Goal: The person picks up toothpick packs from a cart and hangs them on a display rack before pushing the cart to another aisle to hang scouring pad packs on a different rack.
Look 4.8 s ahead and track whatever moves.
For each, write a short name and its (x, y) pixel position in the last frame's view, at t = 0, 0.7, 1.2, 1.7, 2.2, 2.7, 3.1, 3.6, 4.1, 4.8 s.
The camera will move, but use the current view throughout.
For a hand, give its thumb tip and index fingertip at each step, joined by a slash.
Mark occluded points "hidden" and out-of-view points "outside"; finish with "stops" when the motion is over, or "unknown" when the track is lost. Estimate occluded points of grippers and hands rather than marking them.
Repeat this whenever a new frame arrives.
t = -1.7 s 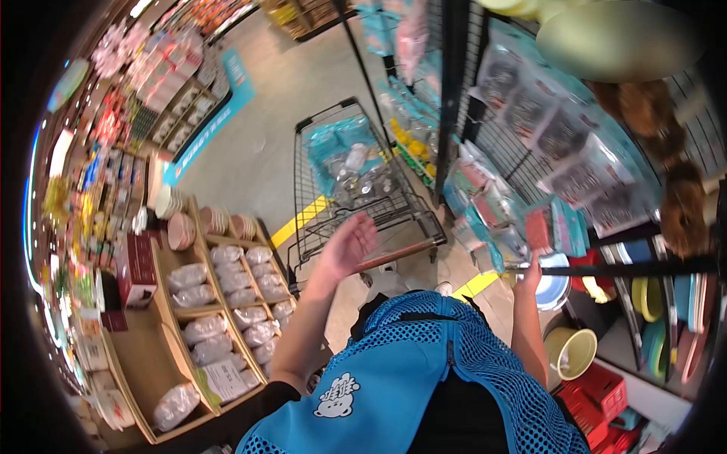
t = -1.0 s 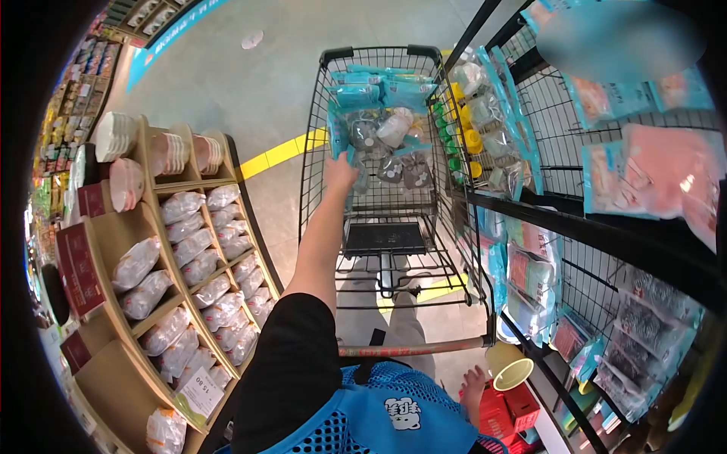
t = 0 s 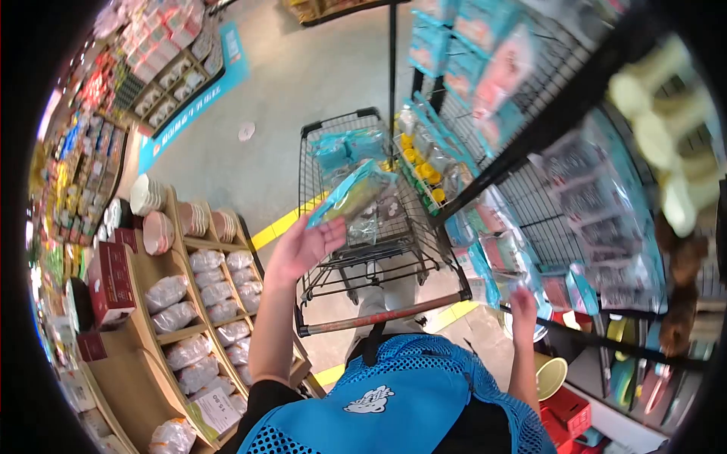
teal pack of yellow scouring pads: (354, 195) (533, 294) (539, 274) (532, 268) (530, 263) (530, 258) (550, 242) stops
teal pack of yellow scouring pads: hidden hidden hidden hidden hidden hidden (333, 153) (333, 153) (337, 156) (356, 187)
left hand: (305, 212)/(334, 204) (483, 318)/(486, 306) (474, 320)/(479, 311) (423, 311)/(430, 303) (410, 280)/(418, 277) (381, 249)/(390, 248) (331, 172)/(319, 161) (330, 144)/(331, 133) (329, 151)/(331, 145) (333, 221)/(342, 200)
right hand: (512, 300)/(517, 289) (556, 324)/(560, 310) (553, 295)/(559, 289) (554, 272)/(556, 267) (555, 272)/(556, 270) (558, 269)/(559, 269) (536, 283)/(540, 282) (464, 369)/(472, 364) (448, 364)/(454, 359) (509, 331)/(506, 325)

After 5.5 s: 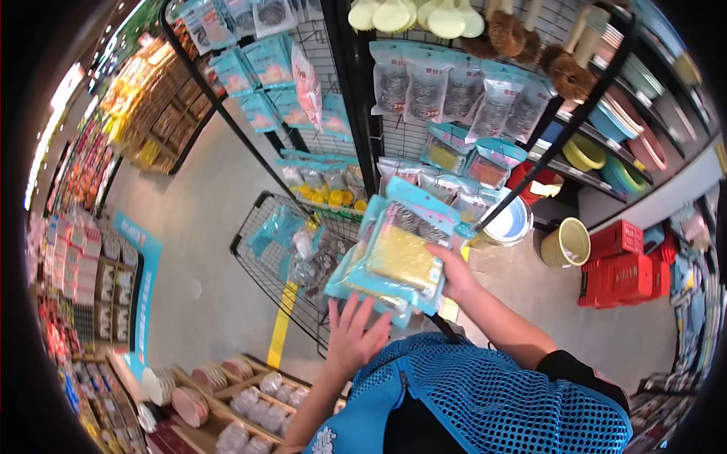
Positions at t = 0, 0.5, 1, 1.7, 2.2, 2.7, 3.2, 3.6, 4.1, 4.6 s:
black wire shopping cart: (304, 261) (311, 269) (299, 276) (295, 278) (285, 270) stops
teal pack of yellow scouring pads: (409, 244) (440, 308) (408, 309) (426, 292) (407, 295) (445, 176) (439, 176) (450, 159) (445, 154) (445, 154)
teal pack of yellow scouring pads: (366, 270) (382, 324) (351, 330) (376, 296) (359, 303) (351, 295) (345, 305) (357, 295) (395, 233) (398, 163)
left hand: (383, 326)/(379, 300) (366, 365)/(367, 353) (307, 392)/(309, 376) (248, 366)/(230, 357) (361, 303)/(368, 295) (337, 306)/(340, 299) (331, 318)/(332, 311) (342, 309)/(344, 302) (361, 278)/(360, 269) (308, 340)/(315, 333)
right hand: (429, 248)/(434, 228) (454, 328)/(469, 301) (424, 325)/(435, 299) (438, 312)/(460, 276) (424, 308)/(435, 264) (458, 179)/(463, 163) (453, 174)/(457, 162) (458, 183)/(471, 180) (412, 238)/(406, 230) (410, 163)/(407, 164)

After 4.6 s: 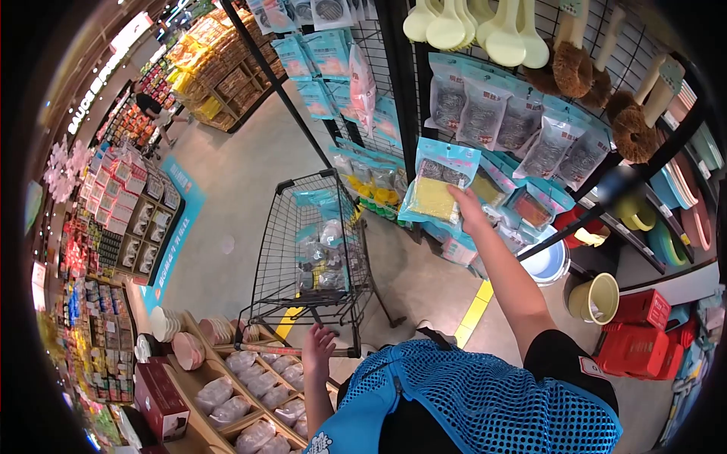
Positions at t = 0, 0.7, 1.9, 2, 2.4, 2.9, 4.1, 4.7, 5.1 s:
black wire shopping cart: (315, 255) (315, 255) (311, 271) (313, 274) (337, 297) (376, 325) (441, 352) (460, 363) (475, 364)
teal pack of yellow scouring pads: (440, 184) (441, 177) (449, 160) stops
left hand: (308, 330)/(318, 324) (299, 334)/(306, 327) (248, 321)/(244, 313) (247, 323)/(246, 316) (259, 336)/(259, 331) (288, 352)/(288, 348) (346, 345)/(348, 339) (380, 343)/(385, 332) (407, 321)/(414, 313)
right hand: (451, 187)/(449, 185) (447, 180)/(450, 178) (347, 358)/(353, 340) (347, 368)/(353, 349) (367, 403)/(368, 396) (393, 437)/(395, 434) outside outside (499, 394)/(515, 393)

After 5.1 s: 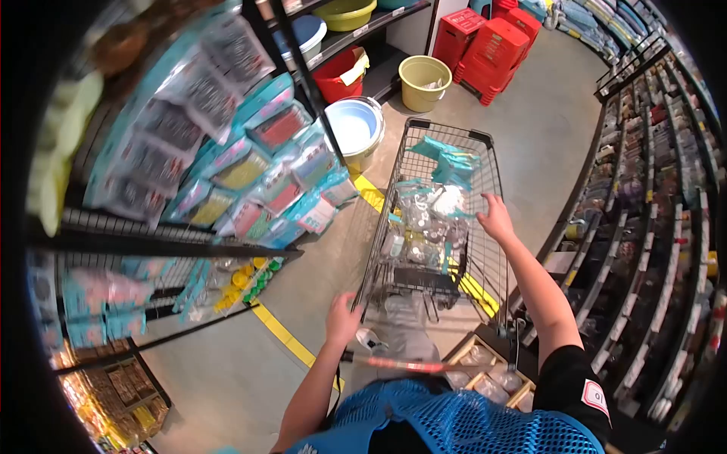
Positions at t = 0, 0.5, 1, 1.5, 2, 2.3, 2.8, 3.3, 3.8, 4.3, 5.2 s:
black wire shopping cart: (437, 233) (429, 222) (440, 214) stops
teal pack of yellow scouring pads: (456, 169) (448, 160) (469, 112) (291, 242) (192, 291) (184, 250) (192, 242) (202, 229) (197, 190) hidden hidden
teal pack of yellow scouring pads: hidden hidden (456, 131) (254, 216) (227, 327) (213, 297) (220, 306) (229, 310) (245, 302) (235, 200) (244, 173)
left hand: (359, 307)/(352, 296) (344, 278)/(345, 265) (368, 268)/(352, 244) (291, 249)/(316, 232) (203, 301)/(204, 278) (193, 297)/(198, 284) (201, 305)/(211, 296) (210, 312)/(220, 302) (225, 300)/(237, 293) (219, 206)/(213, 193) (264, 236)/(255, 232)
right hand: (480, 214)/(485, 194) (458, 168)/(455, 153) (484, 146)/(486, 120) (338, 312)/(305, 296) (222, 295)/(231, 272) (209, 255)/(216, 237) (216, 239)/(223, 220) (220, 227)/(232, 199) (304, 264)/(313, 247) (392, 315)/(399, 303) (443, 189)/(447, 189)

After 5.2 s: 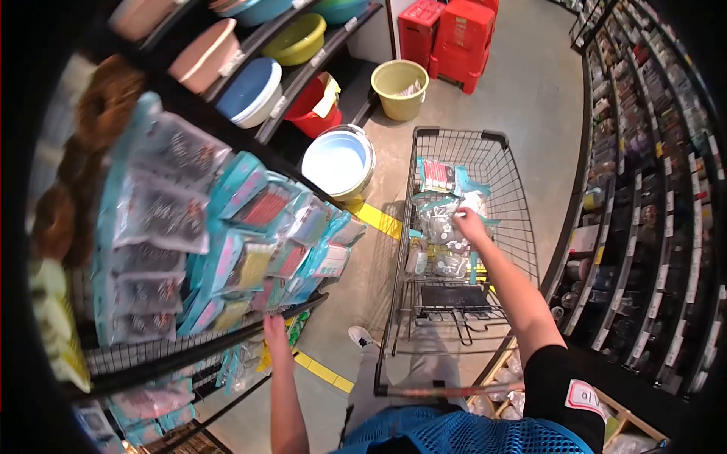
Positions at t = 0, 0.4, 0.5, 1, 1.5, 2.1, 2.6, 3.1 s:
black wire shopping cart: (460, 238) (460, 238) (460, 238) (460, 238) (460, 238) (458, 252) stops
teal pack of pink scouring pads: (441, 177) (441, 174) (441, 173) (409, 262) (277, 414) (292, 386) (234, 357) (224, 344)
left hand: (281, 321)/(272, 314) (350, 399)/(342, 396) (354, 395)/(347, 392) (328, 387)/(327, 378) (277, 423)/(274, 407) (285, 389)/(288, 373) (240, 367)/(235, 354) (224, 357)/(226, 342)
right hand: (454, 216)/(457, 212) (445, 177)/(438, 179) (445, 179)/(441, 179) (428, 289)/(424, 271) (314, 421)/(313, 399) (430, 393)/(437, 381) (458, 378)/(462, 370) (458, 380)/(461, 372)

